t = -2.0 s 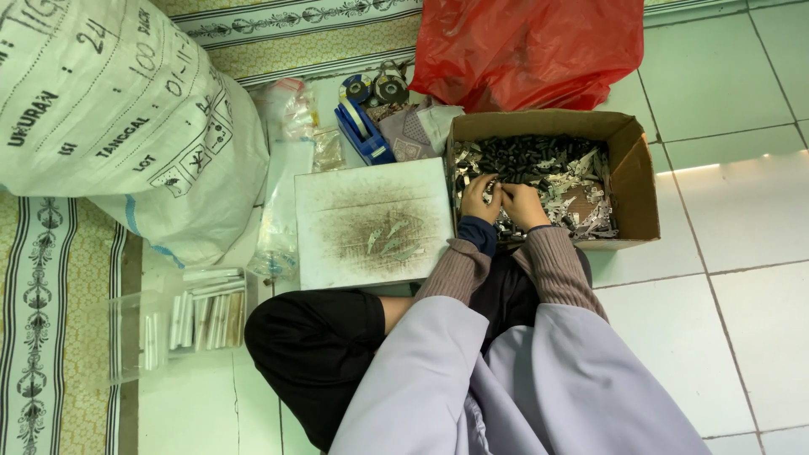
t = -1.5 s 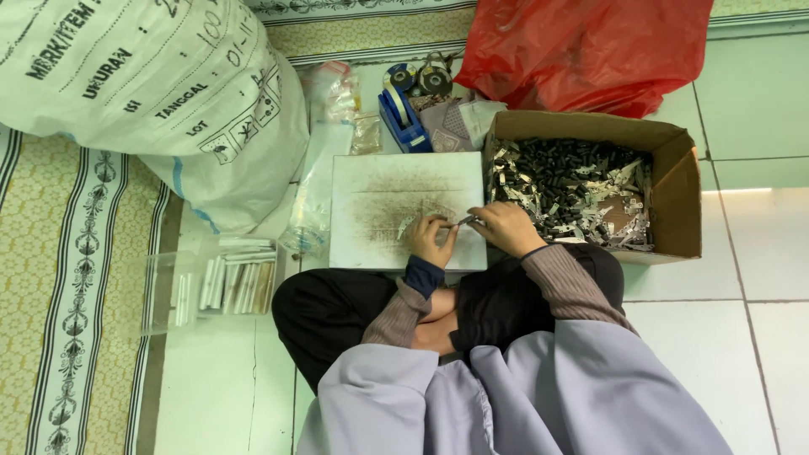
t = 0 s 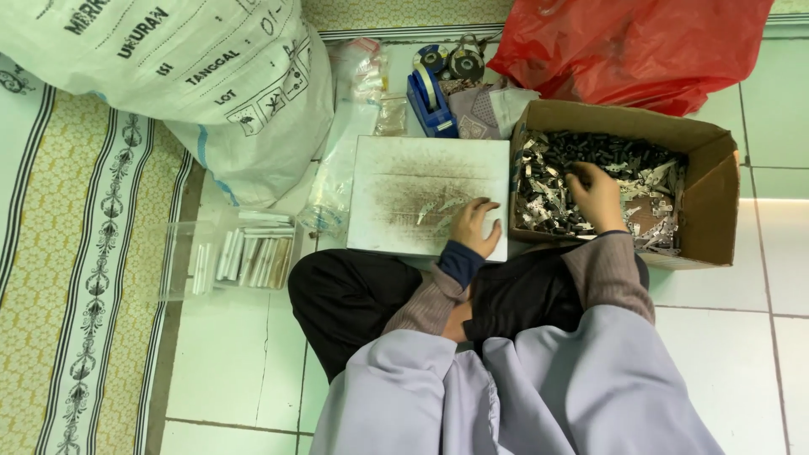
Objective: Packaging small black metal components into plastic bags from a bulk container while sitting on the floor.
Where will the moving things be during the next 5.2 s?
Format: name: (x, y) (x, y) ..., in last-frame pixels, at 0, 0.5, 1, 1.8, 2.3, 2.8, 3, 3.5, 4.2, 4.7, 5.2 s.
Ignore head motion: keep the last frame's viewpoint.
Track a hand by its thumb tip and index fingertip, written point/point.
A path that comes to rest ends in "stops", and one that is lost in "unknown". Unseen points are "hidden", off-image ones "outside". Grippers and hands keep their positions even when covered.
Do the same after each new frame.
small silver metal strip: hidden hidden hidden (467, 222) (433, 230) hidden hidden hidden hidden hidden hidden
small silver metal strip: hidden hidden hidden hidden hidden hidden hidden hidden (560, 163) (472, 211) (466, 200)
left hand: (500, 220)/(497, 203) (541, 202)/(542, 188) (546, 190)/(553, 174) (462, 219)/(458, 214) (419, 232)/(410, 226) (502, 201)/(499, 187) (555, 190)/(558, 179) (540, 195)/(542, 191) (562, 167)/(558, 163) (464, 218)/(463, 209) (466, 205)/(463, 197)
right hand: (567, 176)/(572, 165) (556, 197)/(558, 182) (564, 190)/(559, 186) (480, 220)/(473, 209) (454, 236)/(452, 220) (554, 175)/(560, 165) (565, 194)/(571, 188) (556, 199)/(556, 199) (585, 170)/(592, 161) (486, 207)/(481, 196) (473, 214)/(468, 198)

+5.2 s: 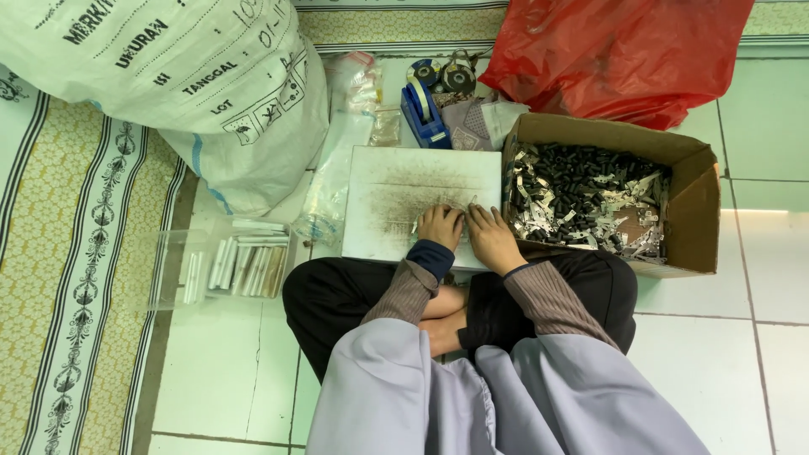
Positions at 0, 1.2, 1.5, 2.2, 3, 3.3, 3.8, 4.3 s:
small silver metal strip: hidden hidden (547, 174) (467, 229) (439, 242) hidden hidden hidden
left hand: (462, 219)/(459, 212) (533, 207)/(531, 205) (549, 175)/(547, 161) (463, 233)/(460, 226) (427, 250)/(422, 247) (448, 241)/(441, 234) (540, 208)/(542, 206) (538, 204)/(537, 205)
right hand: (470, 229)/(464, 213) (544, 211)/(548, 208) (555, 180)/(553, 173) (477, 227)/(476, 216) (450, 248)/(447, 244) (460, 237)/(454, 227) (554, 202)/(560, 198) (548, 202)/(551, 204)

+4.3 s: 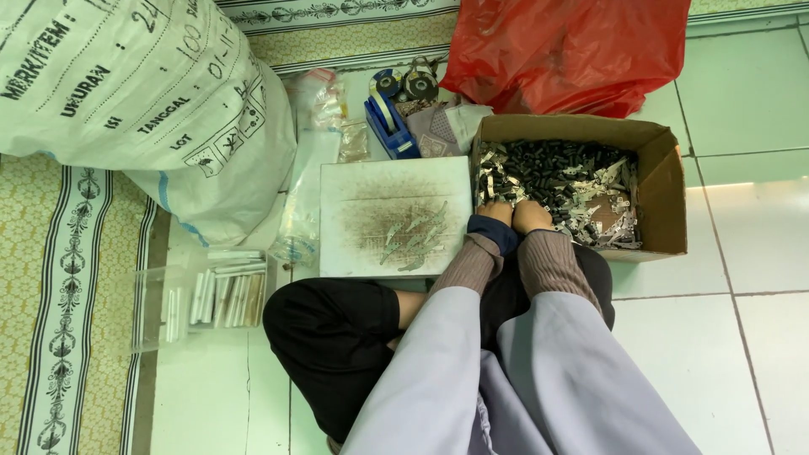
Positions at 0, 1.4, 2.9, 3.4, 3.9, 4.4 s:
small silver metal strip: hidden hidden hidden (523, 188) (438, 227) (403, 245)
left hand: (506, 222)/(505, 223) (431, 264)/(426, 259) (505, 206)/(504, 208) (522, 189)/(520, 181) (424, 226)/(429, 219) (391, 251)/(382, 237)
right hand: (517, 216)/(521, 217) (442, 254)/(442, 245) (516, 210)/(516, 202) (528, 195)/(531, 181) (450, 229)/(449, 211) (419, 256)/(415, 240)

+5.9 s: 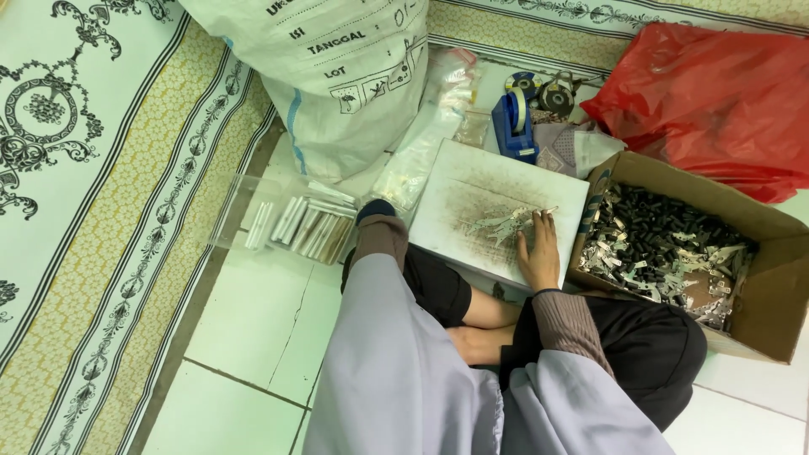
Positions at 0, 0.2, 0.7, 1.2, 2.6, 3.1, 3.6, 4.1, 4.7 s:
small clear plastic bag: hidden hidden hidden hidden (476, 243) (505, 256) (494, 239) (534, 239) (523, 239)
left hand: (409, 183)/(401, 181) (412, 191)/(407, 191) (407, 194)/(404, 190) (414, 192)/(403, 192) (474, 213)/(472, 201) (435, 171)/(448, 164) (479, 234)/(475, 213) (431, 193)/(430, 182) (405, 168)/(384, 157)
right hand: (518, 232)/(534, 211) (518, 234)/(535, 213) (519, 234)/(539, 214) (522, 234)/(540, 216) (485, 271)/(531, 222) (527, 245)/(519, 241) (495, 239)/(510, 224) (565, 220)/(566, 221) (551, 222)/(552, 220)

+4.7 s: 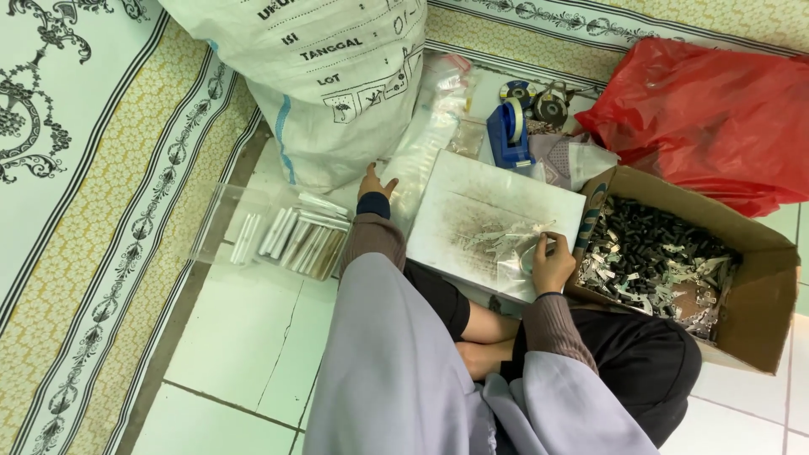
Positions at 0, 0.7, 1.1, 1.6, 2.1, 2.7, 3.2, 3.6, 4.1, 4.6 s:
small clear plastic bag: (516, 253) (517, 250) (526, 240) (524, 253) (528, 279) (539, 246) (495, 207) (486, 209) (479, 204) (468, 201)
left hand: (395, 177)/(372, 165) (412, 204)/(400, 204) (436, 183)/(429, 167) (524, 296)/(525, 272) (531, 318)/(522, 287) (504, 252)/(516, 249) (493, 230)/(483, 224) (499, 242)/(484, 236) (466, 215)/(465, 211) (481, 220)/(478, 216)
right hand: (544, 236)/(545, 234) (549, 233)/(549, 231) (552, 234)/(552, 226) (535, 265)/(551, 240) (543, 308)/(548, 261) (558, 269)/(578, 220) (515, 230)/(527, 192) (506, 230)/(505, 222) (513, 219)/(512, 216) (496, 276)/(499, 269)

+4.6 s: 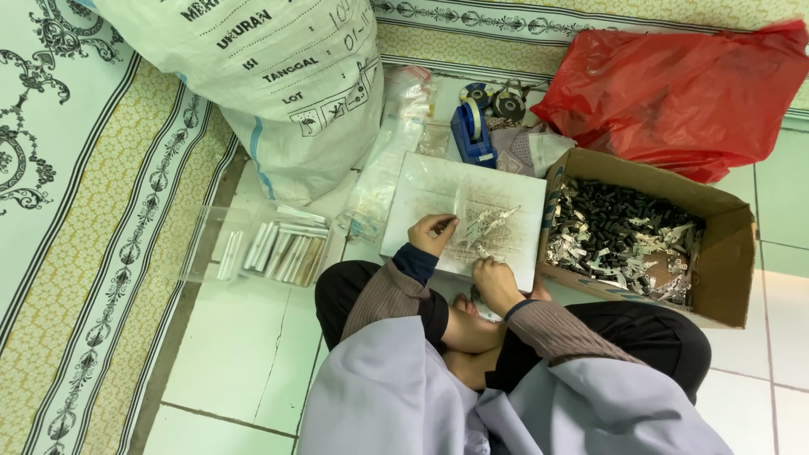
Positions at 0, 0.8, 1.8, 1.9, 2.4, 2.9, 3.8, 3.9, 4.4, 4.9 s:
small clear plastic bag: (442, 202) (446, 208) (386, 185) (386, 190) (435, 222) (434, 227) (440, 231) (443, 233) (391, 209) (388, 190)
left hand: (458, 219)/(454, 215) (471, 232)/(467, 229) (398, 189)/(393, 191) (421, 190)/(416, 190) (460, 220)/(458, 216) (459, 220)/(457, 218) (466, 225)/(464, 226) (473, 229)/(471, 231) (417, 197)/(412, 197) (411, 191)/(405, 188)
right hand: (482, 273)/(484, 266) (493, 254)/(493, 237) (467, 281)/(466, 267) (465, 279)/(465, 275) (502, 224)/(504, 220) (495, 221)/(493, 207) (513, 224)/(519, 200) (512, 224)/(519, 208) (496, 225)/(497, 208) (457, 280)/(457, 266)

